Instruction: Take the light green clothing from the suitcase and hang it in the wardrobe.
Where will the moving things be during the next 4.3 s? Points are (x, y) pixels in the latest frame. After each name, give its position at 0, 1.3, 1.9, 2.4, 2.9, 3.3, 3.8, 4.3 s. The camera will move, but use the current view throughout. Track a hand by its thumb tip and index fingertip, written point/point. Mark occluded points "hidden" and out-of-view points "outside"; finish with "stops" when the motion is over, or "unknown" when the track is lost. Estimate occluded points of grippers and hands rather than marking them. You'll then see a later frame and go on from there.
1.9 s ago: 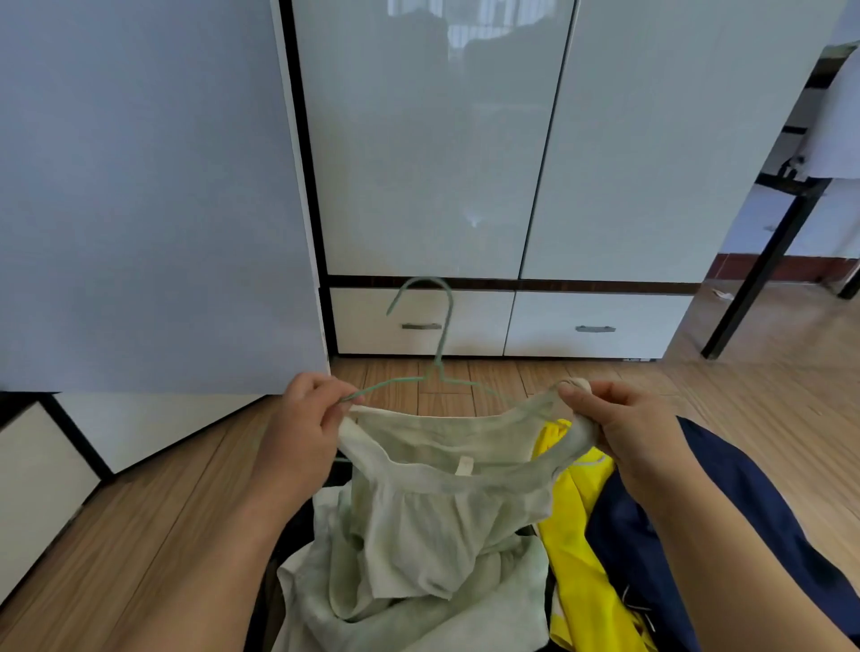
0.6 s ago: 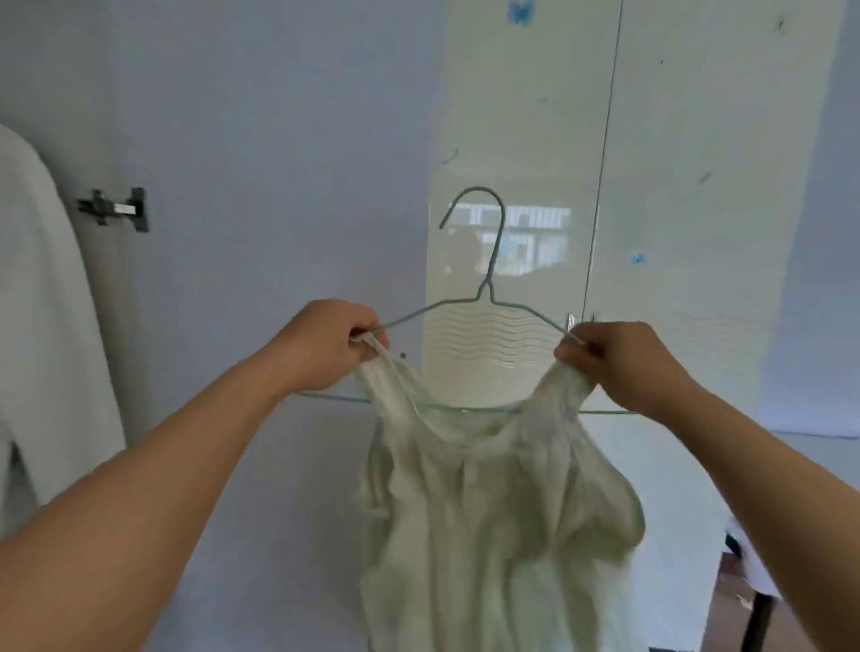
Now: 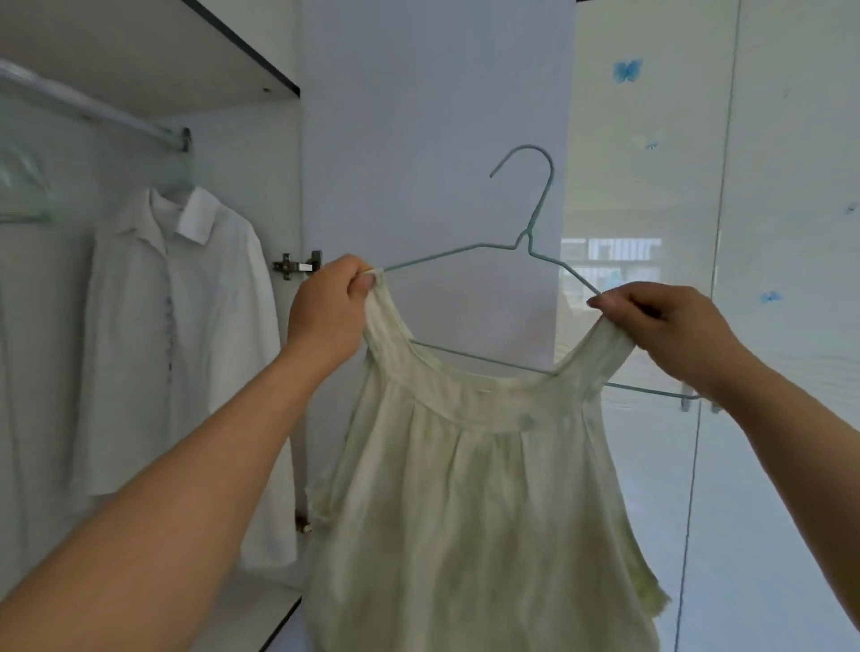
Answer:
light green sleeveless top: (484, 518) (217, 334) (126, 296) (105, 299) stops
pale green wire hanger: (511, 296) (182, 190) (108, 160) (88, 176) (62, 167) stops
second pale green wire hanger: hidden (44, 181) (44, 181) (44, 181) (53, 184) (60, 181) (86, 168) (118, 183)
left hand: (361, 269)/(369, 283) (208, 246)/(161, 225) (147, 244)/(148, 246) (57, 234)/(64, 237) (75, 232)/(93, 223) (100, 202)/(119, 217) (75, 219)/(81, 244) (62, 230)/(77, 256)
right hand: (600, 296)/(587, 310) (301, 195)/(306, 219) (204, 169)/(203, 183) (138, 162)/(157, 169) (26, 165)/(48, 192) (110, 208)/(96, 211) (144, 194)/(134, 196) (175, 216)/(158, 220)

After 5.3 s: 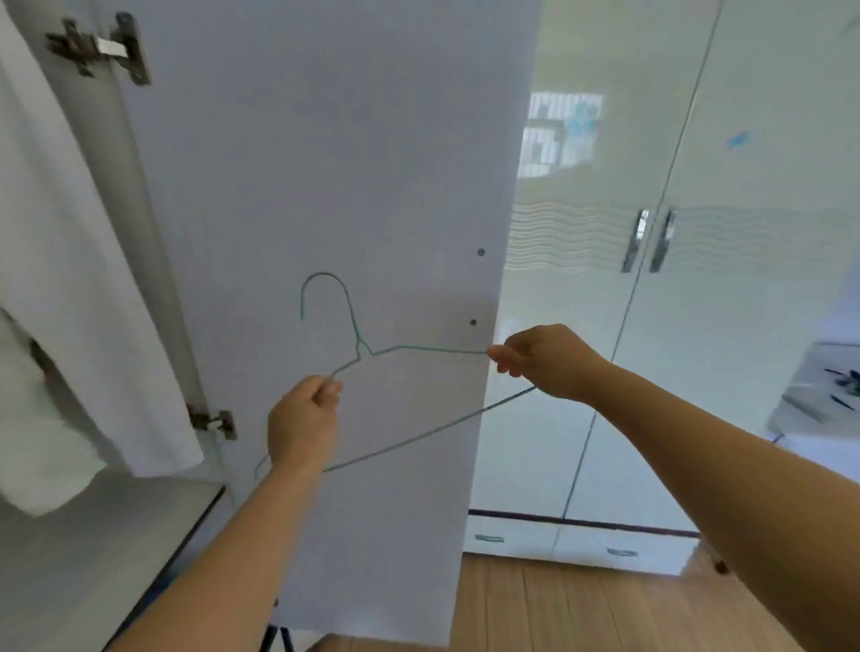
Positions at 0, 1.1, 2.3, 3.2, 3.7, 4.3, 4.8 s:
second pale green wire hanger: (383, 390) outside outside outside outside outside outside
left hand: (327, 382)/(336, 392) outside outside outside outside outside outside
right hand: (488, 339)/(500, 368) outside/(574, 646) outside outside outside outside outside

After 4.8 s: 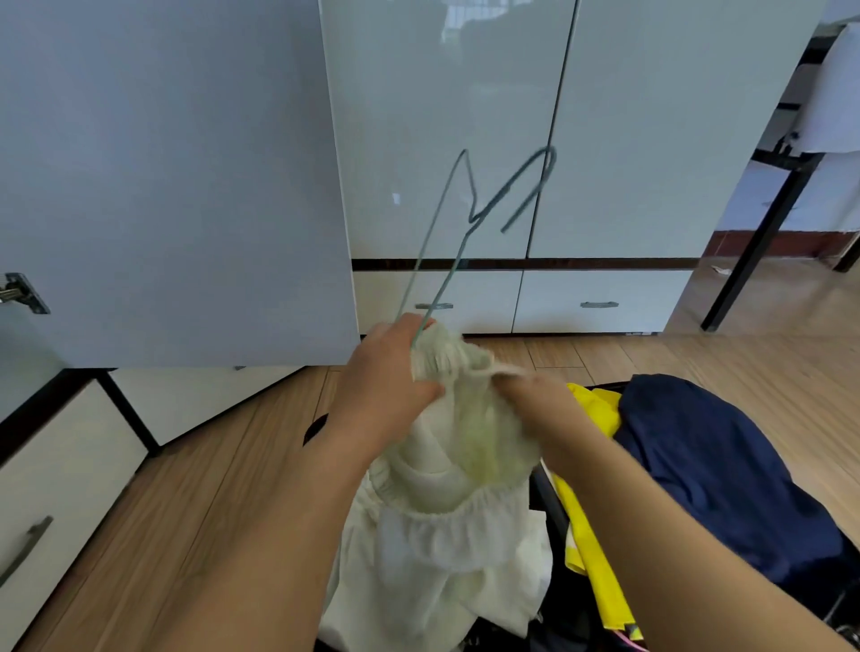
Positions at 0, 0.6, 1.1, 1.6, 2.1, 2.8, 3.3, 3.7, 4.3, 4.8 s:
light green shorts: (454, 464) (454, 338) outside hidden hidden hidden hidden hidden hidden hidden
second pale green wire hanger: (443, 262) (488, 79) hidden hidden hidden hidden hidden hidden hidden hidden
left hand: (439, 379)/(436, 325) (480, 251)/(481, 210) unknown
right hand: (486, 388)/(484, 392) (491, 168)/(491, 157) outside unknown

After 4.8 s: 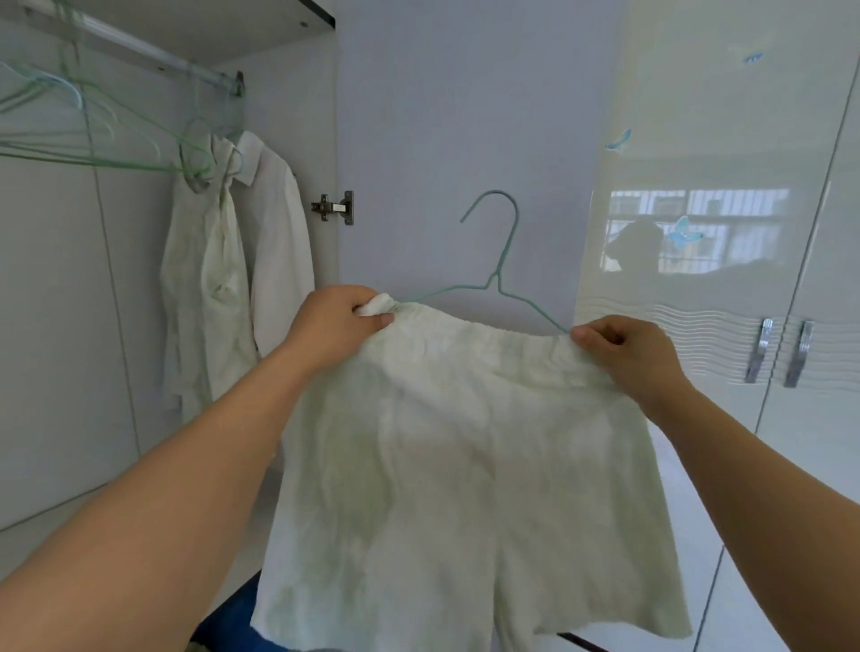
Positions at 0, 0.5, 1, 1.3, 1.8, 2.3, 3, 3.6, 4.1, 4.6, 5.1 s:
light green shorts: (477, 477) (365, 429) (289, 337) (242, 283) (241, 286) (204, 245) (166, 228) (258, 300) stops
second pale green wire hanger: (490, 316) (369, 285) (277, 238) (220, 176) (236, 171) (183, 116) (153, 104) (160, 121) (160, 121) (160, 121) hidden
third pale green wire hanger: hidden hidden hidden (93, 119) (93, 119) (93, 119) (93, 119) (90, 122) (80, 107) (159, 141) (299, 240)
left hand: (389, 310)/(390, 310) (251, 275)/(260, 295) (213, 223)/(189, 202) (214, 183)/(209, 181) (202, 190)/(181, 176) (192, 184)/(173, 173) (191, 177)/(172, 158) (184, 185)/(169, 166) (177, 176)/(158, 159) (203, 211)/(187, 202) (392, 268)/(372, 282)
right hand: (569, 326)/(573, 338) (451, 335)/(485, 354) (342, 244)/(356, 267) (285, 199)/(288, 217) (288, 202)/(295, 224) (228, 141)/(235, 158) (203, 121)/(207, 137) (170, 152)/(175, 163) (187, 149)/(178, 151) (266, 164)/(271, 185) (394, 293)/(391, 303)

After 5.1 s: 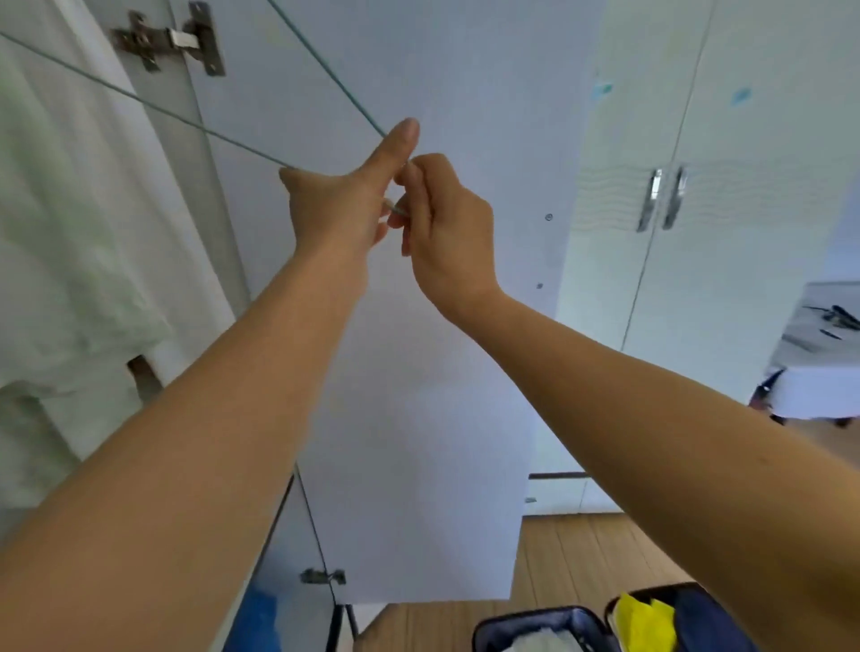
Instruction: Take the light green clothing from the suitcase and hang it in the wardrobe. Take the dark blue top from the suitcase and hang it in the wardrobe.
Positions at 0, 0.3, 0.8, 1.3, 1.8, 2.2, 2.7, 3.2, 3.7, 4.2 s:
third pale green wire hanger: (228, 61) (460, 147) (844, 354) (657, 586) outside outside outside stops
dark blue top: (705, 625) (705, 625) (705, 625) (705, 625) (705, 625) (705, 625) (705, 625) outside stops
left hand: (417, 118)/(337, 162) (572, 266)/(534, 241) (710, 426)/(721, 438) (619, 625)/(628, 633) outside outside outside outside outside outside
right hand: (416, 168)/(400, 189) (616, 299)/(589, 299) (774, 437)/(768, 438) (700, 612)/(718, 636) outside outside outside outside outside (732, 640)/(733, 648)

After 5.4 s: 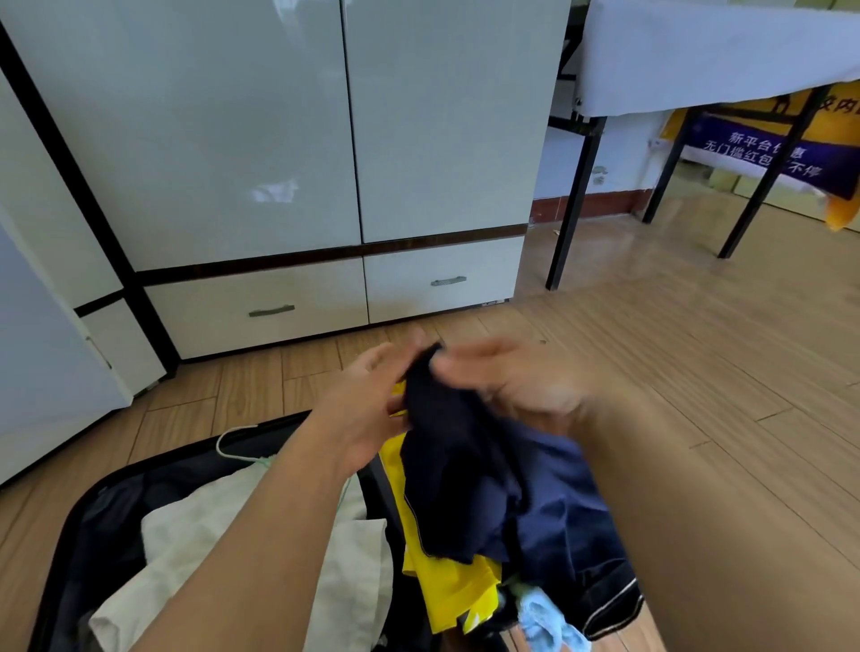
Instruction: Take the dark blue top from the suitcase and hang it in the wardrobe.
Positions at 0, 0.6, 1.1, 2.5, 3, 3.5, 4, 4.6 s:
dark blue top: (497, 477) (462, 460) (494, 365) (455, 434) (428, 436) (486, 405) (456, 473) (477, 448)
left hand: (430, 345)/(423, 351) (322, 403)/(326, 395) (458, 398)/(463, 371) (321, 347)/(350, 366) (314, 380)/(312, 369) (479, 411)/(487, 392) (386, 337)/(409, 333) (332, 343)/(339, 347)
right hand: (424, 368)/(416, 385) (549, 491)/(555, 496) (538, 191)/(529, 184) (590, 356)/(596, 370) (546, 383)/(515, 359) (551, 269)/(545, 268) (429, 392)/(446, 382) (545, 316)/(559, 297)

